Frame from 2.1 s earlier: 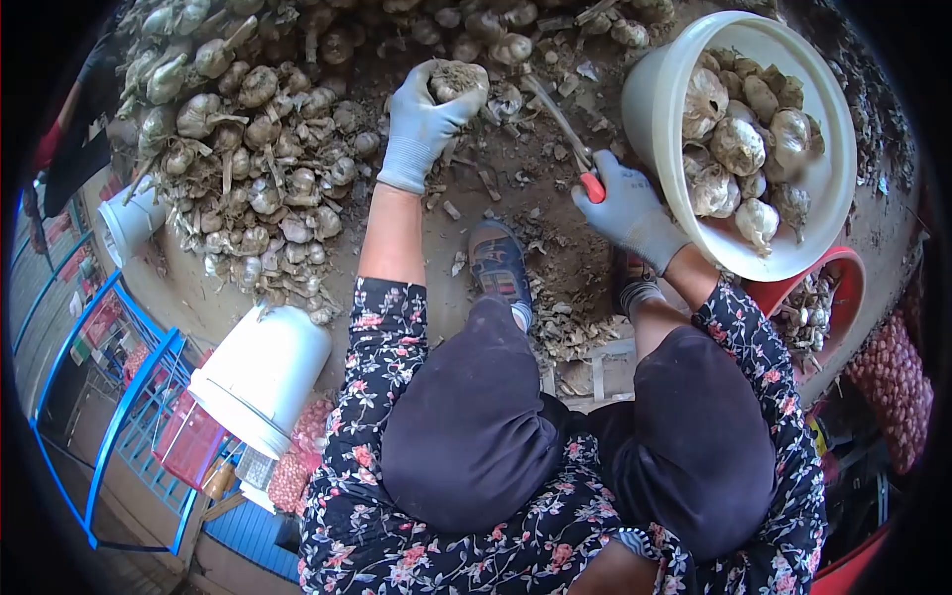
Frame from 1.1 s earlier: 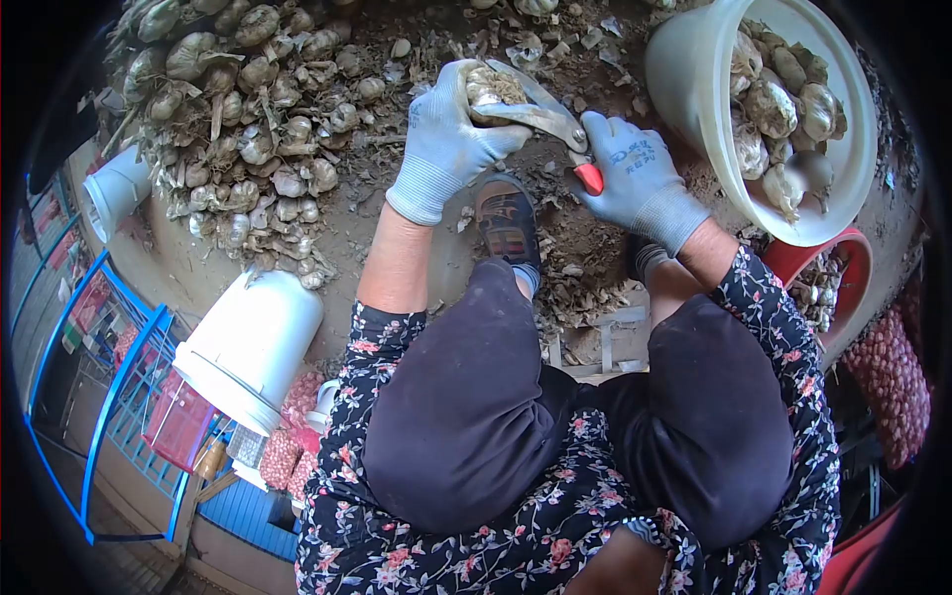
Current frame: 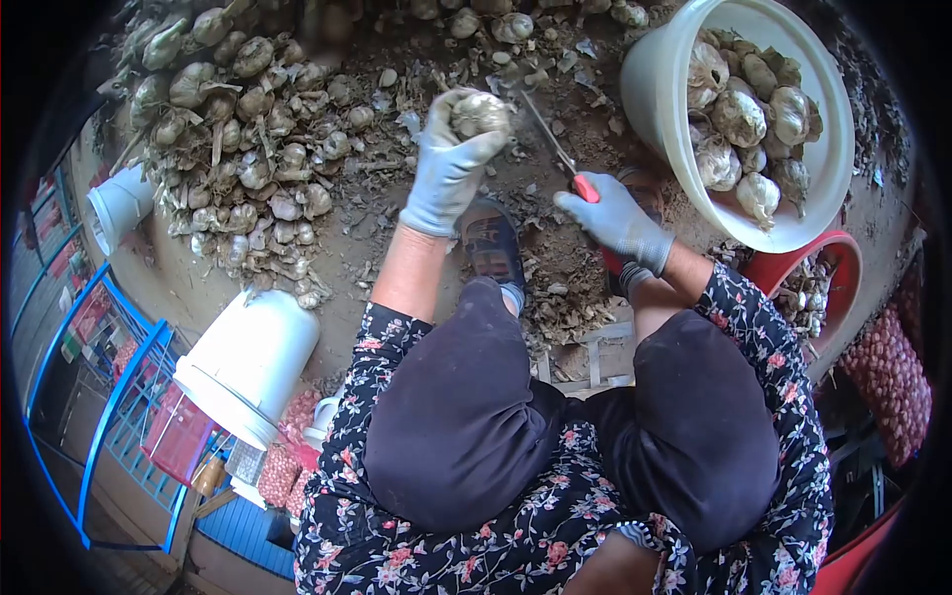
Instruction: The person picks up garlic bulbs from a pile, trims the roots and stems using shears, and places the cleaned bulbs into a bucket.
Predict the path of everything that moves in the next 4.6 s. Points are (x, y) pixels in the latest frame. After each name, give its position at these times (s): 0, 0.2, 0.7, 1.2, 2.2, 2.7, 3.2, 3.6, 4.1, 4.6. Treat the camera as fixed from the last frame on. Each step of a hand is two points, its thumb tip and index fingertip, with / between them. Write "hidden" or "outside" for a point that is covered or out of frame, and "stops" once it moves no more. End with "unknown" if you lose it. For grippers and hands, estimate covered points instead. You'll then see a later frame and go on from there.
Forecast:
red-handled metal shears: (565, 161) (577, 167) (587, 164) (584, 161) (562, 129) (547, 154) (586, 173) (571, 155) (532, 140) (549, 161)
garlic bulb: (480, 118) (478, 105) (473, 86) (800, 139) hidden hidden hidden hidden hidden hidden
garlic bulb: (513, 27) (513, 27) (466, 46) (804, 75) hidden hidden hidden hidden hidden hidden
garlic bulb: hidden hidden hidden hidden (471, 80) (445, 86) (733, 81) hidden hidden hidden
garlic bulb: hidden hidden hidden hidden (446, 28) (446, 28) (446, 28) (442, 45) (465, 96) (452, 98)
left hand: (500, 132)/(474, 90) (490, 77)/(488, 55) (489, 42)/(480, 41) outside (489, 114)/(471, 60) (461, 97)/(450, 68) (635, 94)/outside (452, 59)/(437, 29) (484, 109)/(457, 81) (453, 118)/(452, 87)
right hand: (555, 201)/(575, 209) (569, 203)/(584, 209) (577, 198)/(594, 201) (576, 195)/(592, 189) (580, 168)/(588, 124) (531, 200)/(544, 200) (558, 190)/(570, 204) (563, 188)/(580, 181) (515, 175)/(528, 184) (542, 201)/(566, 178)

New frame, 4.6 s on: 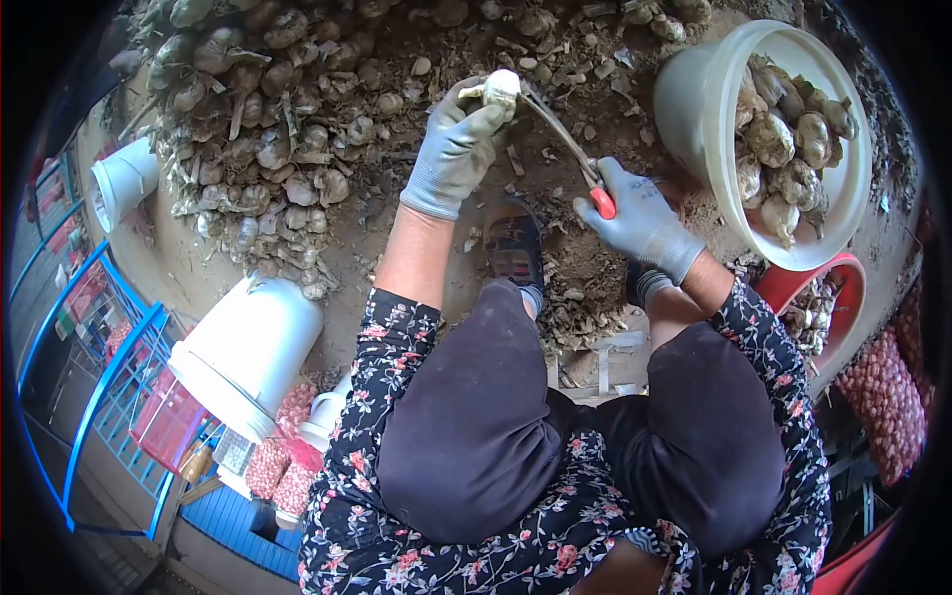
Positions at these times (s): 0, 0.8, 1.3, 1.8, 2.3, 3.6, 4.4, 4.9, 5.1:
red-handled metal shears: (586, 165) (603, 155) (615, 161) (615, 158) (616, 155) (607, 148) (586, 156) (610, 188) (612, 159)
garlic bulb: (501, 91) (525, 105) (529, 114) (735, 111) hidden hidden hidden hidden hidden
garlic bulb: (535, 24) (535, 24) (535, 24) (535, 24) (526, 46) (495, 86) (500, 107) (805, 150) hidden
left hand: (502, 110)/(499, 80) (547, 143)/(530, 83) (554, 140)/(538, 103) (706, 179)/(708, 67) (546, 62)/(511, 30) (514, 102)/(483, 57) (526, 128)/(500, 87) (691, 160)/(687, 57) (453, 16)/outside
right hand: (578, 204)/(601, 184) (605, 186)/(625, 153) (617, 197)/(634, 178) (615, 186)/(623, 184) (608, 189)/(627, 181) (607, 181)/(625, 147) (594, 193)/(609, 163) (591, 198)/(605, 182) (608, 193)/(629, 184)

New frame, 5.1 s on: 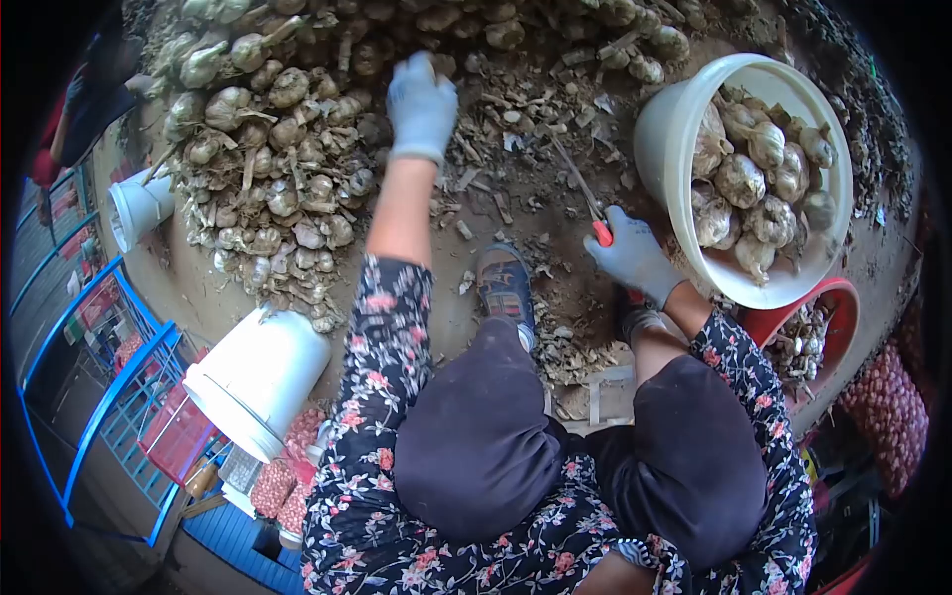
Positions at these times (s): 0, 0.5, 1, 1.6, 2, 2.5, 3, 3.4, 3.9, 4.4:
red-handled metal shears: (592, 207) (585, 207) (538, 196) (545, 211) (562, 212) (591, 208) (588, 213) (583, 233) (579, 233) (572, 227)
garlic bulb: (440, 65) (440, 109) (472, 149) (485, 162) (477, 156) (363, 233) (286, 299) (222, 439) hidden hidden
small white garlic bulb: hidden hidden hidden hidden hidden hidden (303, 240) (303, 240) (303, 240) (376, 200)
left hand: (439, 76)/(431, 57) (430, 122)/(434, 103) (460, 167)/(466, 124) (479, 164)/(485, 145) (475, 142)/(487, 148) (488, 67)/(473, 65) (283, 301)/(275, 298) (213, 438)/(212, 436) (306, 307)/(281, 295) (404, 192)/(365, 185)
right hand: (587, 240)/(609, 229) (578, 242)/(602, 232) (523, 237)/(535, 205) (535, 247)/(530, 249) (548, 242)/(550, 249) (573, 231)/(583, 239) (574, 240)/(581, 243) (573, 259)/(581, 261) (569, 266)/(581, 267) (558, 262)/(569, 260)

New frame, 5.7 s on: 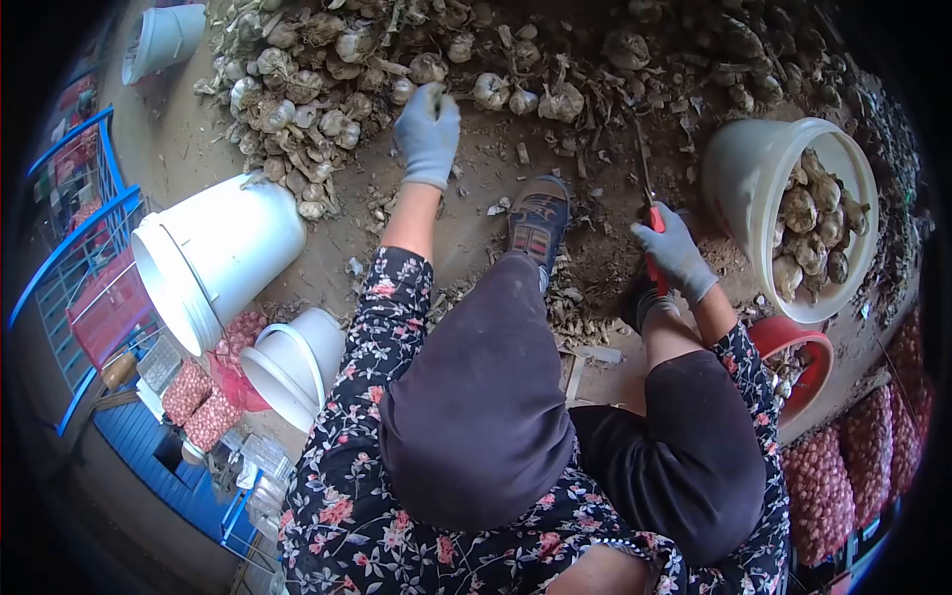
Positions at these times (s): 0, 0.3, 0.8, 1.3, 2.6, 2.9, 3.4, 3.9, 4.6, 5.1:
red-handled metal shears: (650, 195) (642, 196) (624, 168) (642, 170) (635, 186) (648, 187) (619, 191) (636, 196) (621, 171) (630, 198)
garlic bulb: (491, 91) (491, 87) (531, 93) (575, 90) (579, 126) (577, 119) (576, 135) hidden hidden hidden
brownish garlic bulb: (561, 101) (561, 101) (561, 101) (561, 101) (561, 101) (561, 101) (561, 101) (559, 101) (557, 117) (549, 139)
left hand: (445, 98)/(441, 90) (504, 104)/(479, 72) (541, 127)/(526, 61) (574, 125)/(561, 53) (585, 160)/(576, 98) (598, 142)/(580, 93) (584, 129)/(585, 112) (576, 116)/(559, 124) (568, 147)/(543, 121) (549, 168)/(546, 129)
right hand: (631, 227)/(642, 221) (634, 233)/(646, 216) (624, 207)/(649, 174) (637, 205)/(663, 182) (637, 214)/(653, 191) (631, 220)/(648, 211) (597, 228)/(605, 225) (619, 226)/(629, 233) (615, 202)/(628, 196) (622, 227)/(636, 224)

